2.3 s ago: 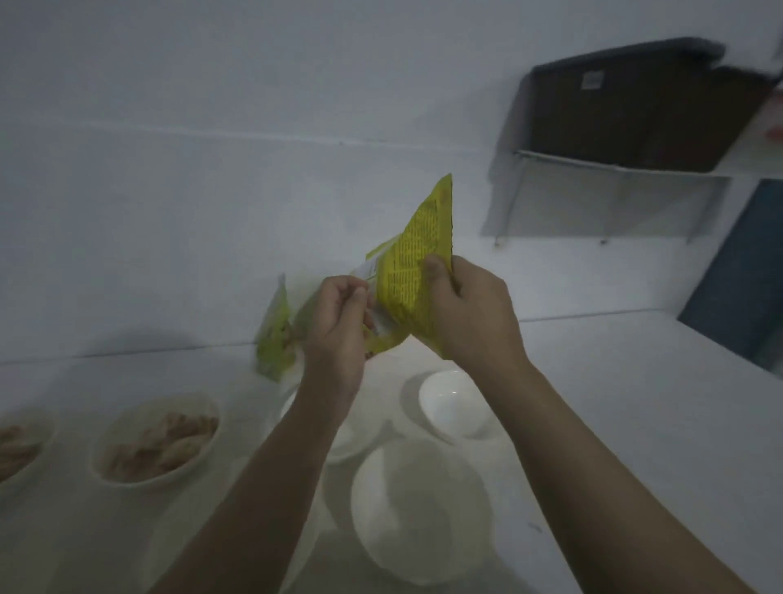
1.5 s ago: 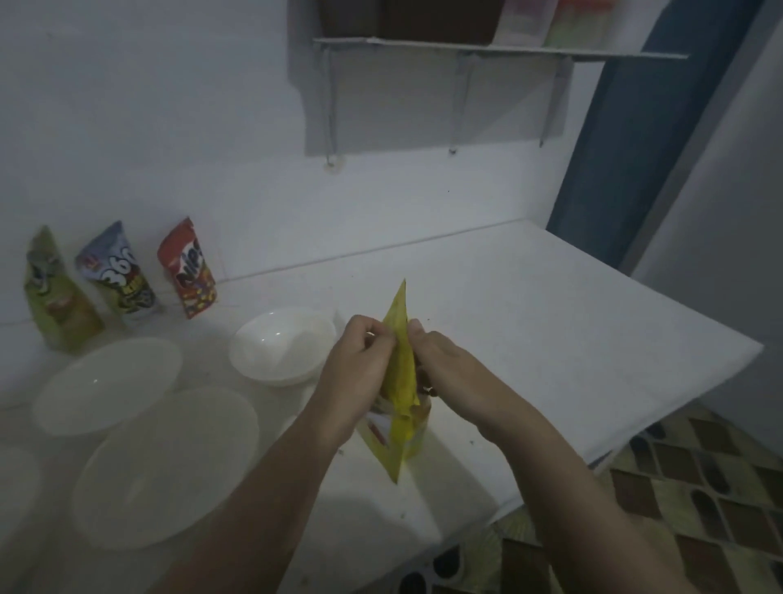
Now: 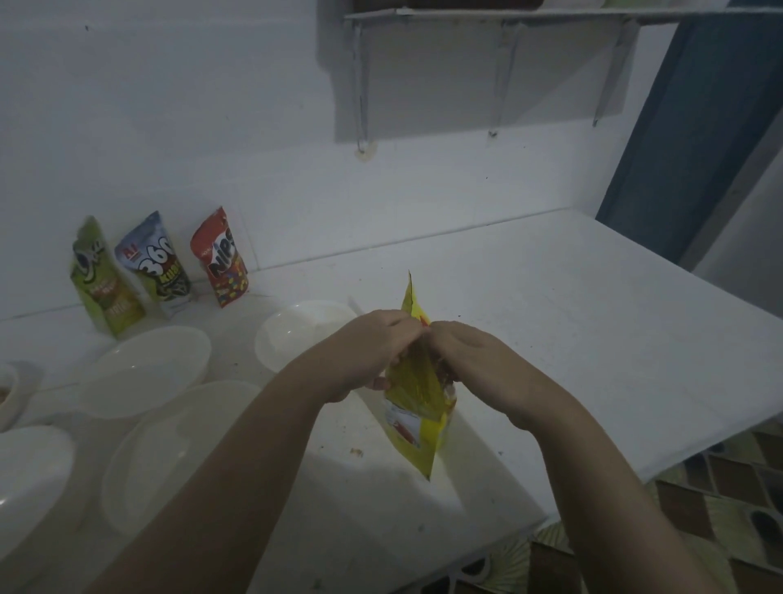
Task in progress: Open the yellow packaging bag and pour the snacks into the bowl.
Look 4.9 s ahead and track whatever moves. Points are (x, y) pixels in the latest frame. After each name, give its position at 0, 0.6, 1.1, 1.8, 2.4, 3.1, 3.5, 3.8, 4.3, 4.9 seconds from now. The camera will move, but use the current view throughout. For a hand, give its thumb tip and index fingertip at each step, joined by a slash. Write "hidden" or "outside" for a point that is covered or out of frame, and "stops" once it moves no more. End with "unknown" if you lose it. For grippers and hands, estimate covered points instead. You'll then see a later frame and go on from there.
yellow snack pouch: (418, 389) (418, 392) (417, 399) (411, 405) (414, 408) (402, 410) (400, 393) (392, 382) (404, 279) (152, 296)
left hand: (415, 326)/(419, 346) (421, 338)/(417, 347) (424, 337)/(422, 369) (423, 348)/(411, 377) (418, 350)/(411, 364) (415, 362)/(381, 380) (399, 343)/(387, 364) (401, 346)/(392, 362) (362, 303)/(371, 316) (122, 315)/(147, 320)
right hand: (425, 328)/(425, 361) (426, 330)/(437, 370) (419, 352)/(432, 378) (411, 356)/(425, 378) (410, 375)/(424, 409) (388, 379)/(407, 401) (411, 352)/(436, 375) (408, 344)/(427, 366) (449, 251)/(456, 286) (141, 254)/(157, 314)

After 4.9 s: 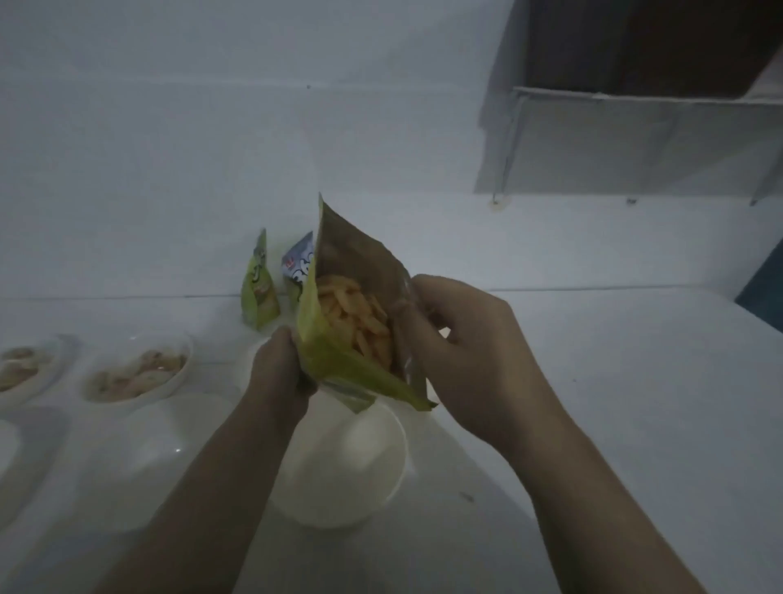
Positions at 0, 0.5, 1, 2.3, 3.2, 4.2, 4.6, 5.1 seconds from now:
yellow snack pouch: (357, 316) (217, 299) (203, 295) (212, 303) (215, 300) (202, 293) stops
left hand: (308, 322)/(319, 328) (148, 285)/(177, 299) (133, 256)/(159, 280) (146, 245)/(145, 277) (147, 242)/(147, 276) (130, 240)/(127, 274) (129, 241)/(135, 275) (124, 243)/(125, 274)
right hand: (405, 292)/(415, 344) (261, 270)/(274, 301) (246, 243)/(249, 254) (296, 294)/(290, 293) (300, 295)/(285, 290) (290, 281)/(274, 278) (292, 282)/(273, 275) (288, 269)/(272, 265)

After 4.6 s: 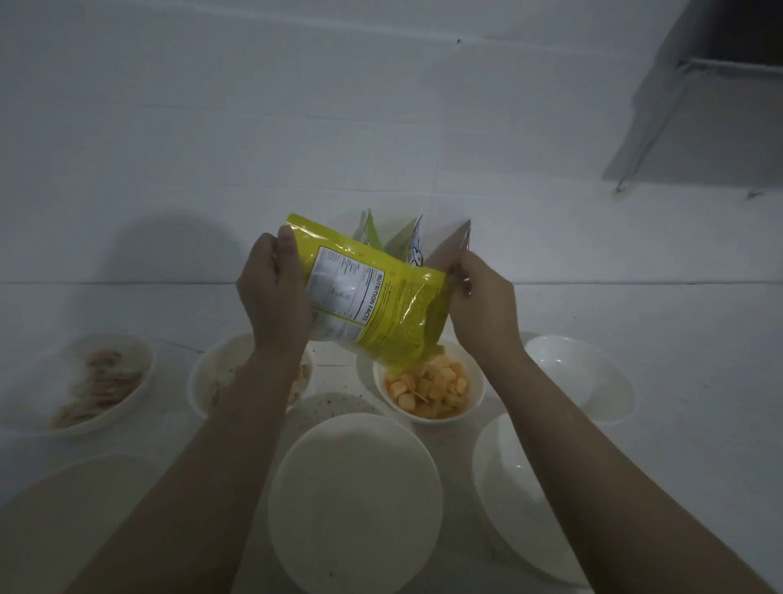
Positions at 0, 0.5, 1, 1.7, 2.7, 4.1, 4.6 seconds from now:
yellow snack pouch: (365, 296) (363, 292) (376, 293) (556, 306) (587, 319) (594, 313) (600, 314)
left hand: (283, 231)/(287, 273) (277, 232)/(282, 274) (278, 236)/(286, 284) (480, 254)/(496, 295) (548, 260)/(547, 289) (551, 240)/(552, 282) (563, 246)/(552, 276)
right hand: (463, 284)/(437, 275) (459, 268)/(436, 262) (477, 256)/(454, 252) (638, 265)/(618, 265) (638, 311)/(618, 305) (650, 302)/(631, 293) (642, 294)/(637, 291)

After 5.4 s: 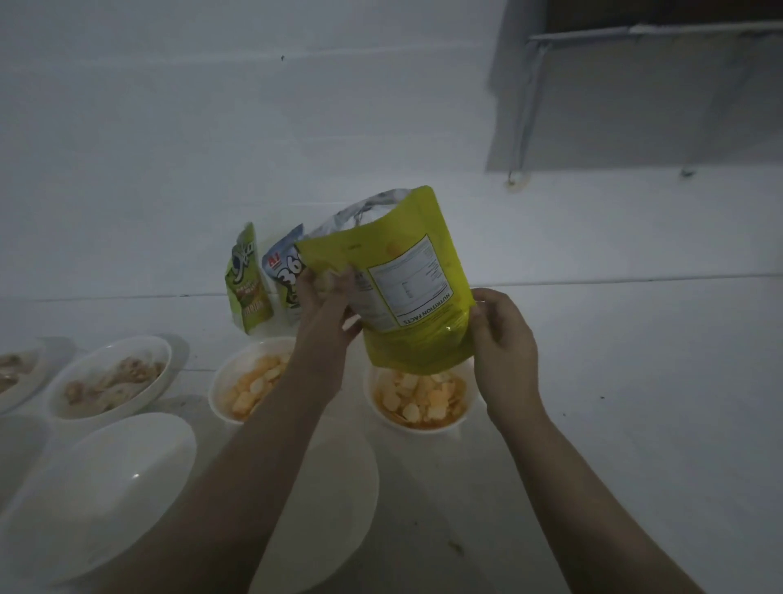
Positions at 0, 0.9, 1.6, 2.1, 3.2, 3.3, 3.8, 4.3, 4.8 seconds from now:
yellow snack pouch: (398, 279) (414, 296) (415, 301) (417, 316) (344, 279) (328, 283) (486, 348) outside outside
left hand: (352, 265)/(332, 253) (380, 286)/(352, 258) (362, 255)/(371, 244) (363, 266)/(376, 256) (250, 279)/(261, 263) (237, 289)/(250, 268) (295, 353)/(301, 365) outside outside
right hand: (480, 311)/(466, 296) (487, 270)/(468, 250) (455, 272)/(459, 259) (473, 245)/(462, 272) (403, 343)/(393, 343) (397, 344)/(387, 342) (539, 498)/(524, 458) unknown

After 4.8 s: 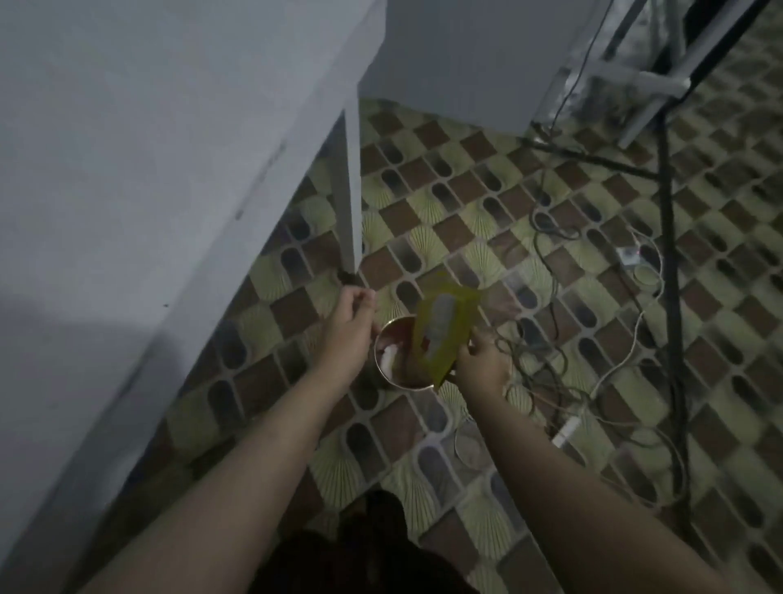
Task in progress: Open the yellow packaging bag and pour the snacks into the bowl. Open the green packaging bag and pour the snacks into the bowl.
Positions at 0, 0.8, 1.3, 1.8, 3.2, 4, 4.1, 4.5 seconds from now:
yellow snack pouch: (443, 331) (401, 358) hidden hidden hidden hidden hidden hidden
left hand: (370, 288)/(378, 303) (367, 340)/(374, 339) outside unknown
right hand: (460, 339)/(453, 323) (413, 356)/(406, 351) outside unknown

